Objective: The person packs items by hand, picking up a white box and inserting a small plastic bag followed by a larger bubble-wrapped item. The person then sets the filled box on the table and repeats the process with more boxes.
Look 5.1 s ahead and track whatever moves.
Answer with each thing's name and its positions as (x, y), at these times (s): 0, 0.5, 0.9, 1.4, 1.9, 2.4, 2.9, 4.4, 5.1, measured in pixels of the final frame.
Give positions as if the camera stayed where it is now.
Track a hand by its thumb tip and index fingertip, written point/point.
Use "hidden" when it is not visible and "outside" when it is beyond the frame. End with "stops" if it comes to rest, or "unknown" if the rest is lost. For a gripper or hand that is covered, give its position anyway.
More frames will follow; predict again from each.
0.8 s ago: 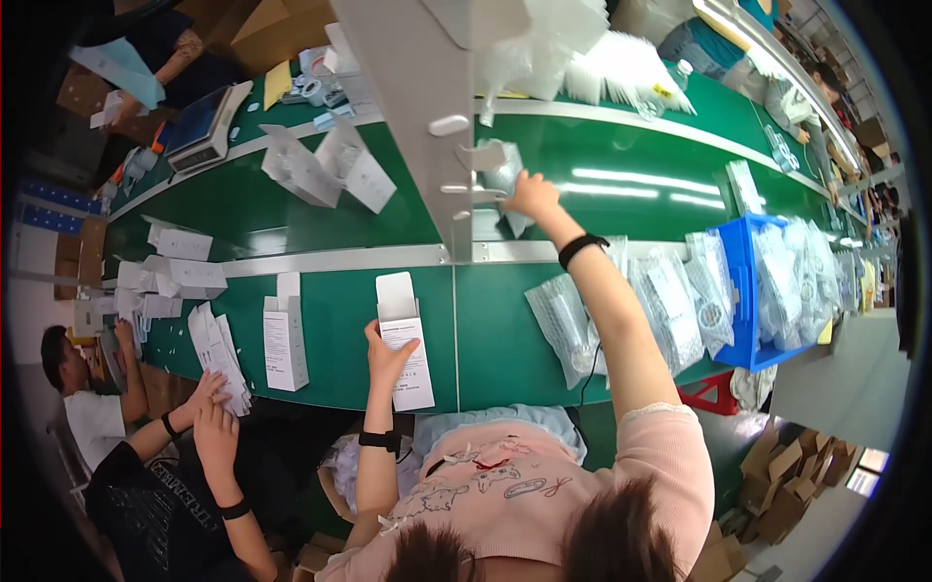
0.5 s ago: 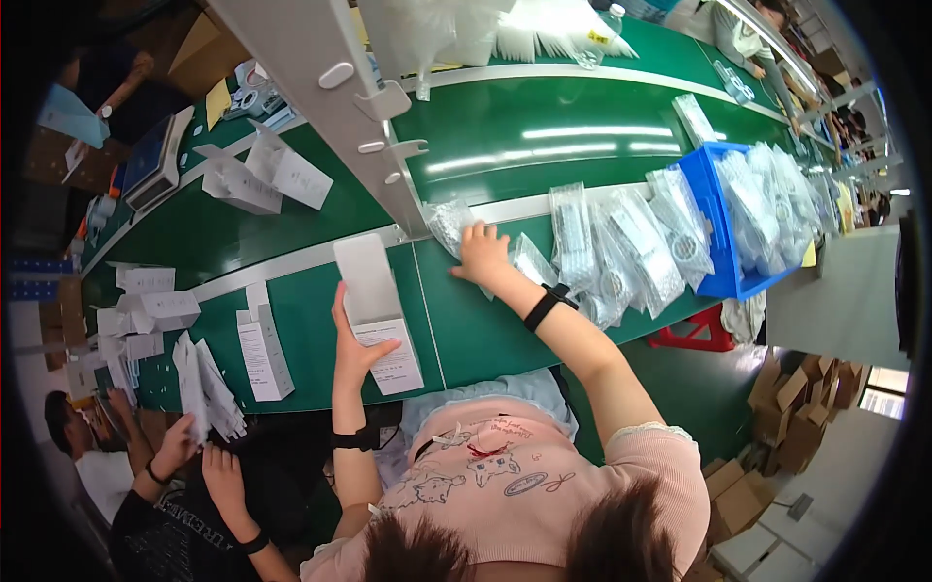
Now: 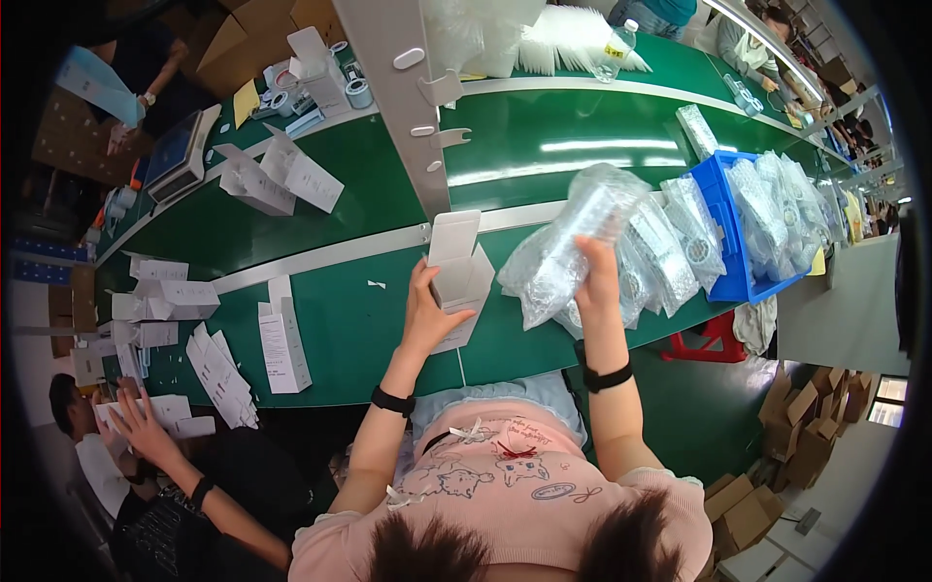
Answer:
white cardboard box: (459, 288) (446, 298) (448, 279) (445, 292) (443, 294) (433, 295) (449, 284) (419, 169) (419, 169)
white cardboard box: (282, 343) (282, 343) (282, 343) (282, 343) (282, 343) (282, 343) (319, 324) (451, 299) (461, 296)
bubble-wrapped item: (574, 243) (467, 267) (441, 289) (443, 302) hidden hidden hidden hidden hidden
bubble-wrapped item: (698, 131) (698, 131) (698, 131) (698, 131) (698, 131) (698, 131) (698, 131) (601, 151) (494, 252)
left hand: (471, 313)/(437, 268) (469, 304)/(417, 294) (474, 312)/(419, 299) (460, 316)/(444, 301) (433, 292)/(426, 291) (433, 291)/(424, 290) (340, 331)/(309, 297) (469, 337)/(429, 283) (483, 309)/(431, 289)
right hand: (566, 244)/(584, 199) (468, 295)/(483, 251) (540, 268)/(540, 247) (574, 255)/(573, 253) (488, 286)/(496, 281) (475, 329)/(459, 299) (471, 332)/(478, 258) (593, 157)/(606, 127) (492, 247)/(533, 224)

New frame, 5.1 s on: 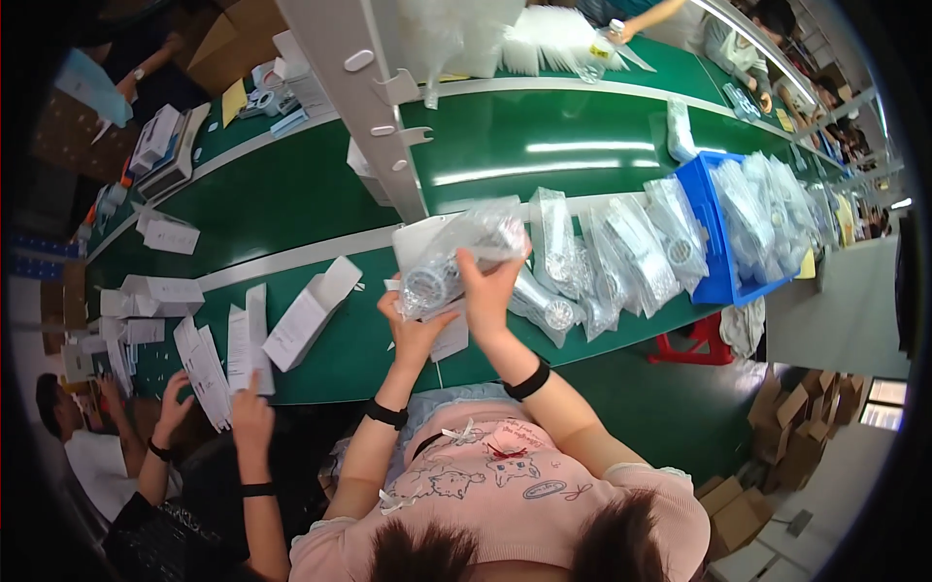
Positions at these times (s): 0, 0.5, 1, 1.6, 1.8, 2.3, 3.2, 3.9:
white cardboard box: (434, 298) (427, 274) (414, 300) stops
bubble-wrapped item: (459, 255) (461, 276) (424, 296) (428, 294) (428, 294) (428, 294) hidden hidden
bubble-wrapped item: (545, 306) (545, 306) (545, 306) (545, 306) (545, 306) (529, 305) (593, 300) (611, 283)
bubble-wrapped item: (553, 242) (553, 242) (510, 247) (513, 243) (524, 228) (519, 242) (593, 214) (632, 245)
bubble-wrapped item: (676, 231) (676, 231) (676, 231) (676, 231) (676, 231) (676, 231) (698, 226) (715, 232)
left hand: (457, 311)/(404, 291) (467, 302)/(416, 287) (436, 324)/(388, 306) (418, 339)/(398, 343) (500, 323)/(498, 305) (510, 244)/(497, 219) (574, 271)/(567, 244) (634, 270)/(635, 251)
right hand: (461, 250)/(505, 226) (450, 296)/(452, 261) (510, 272)/(518, 251) (510, 295)/(506, 260) (529, 296)/(531, 261) (540, 330)/(536, 297) (686, 229)/(697, 211) (684, 306)/(690, 290)

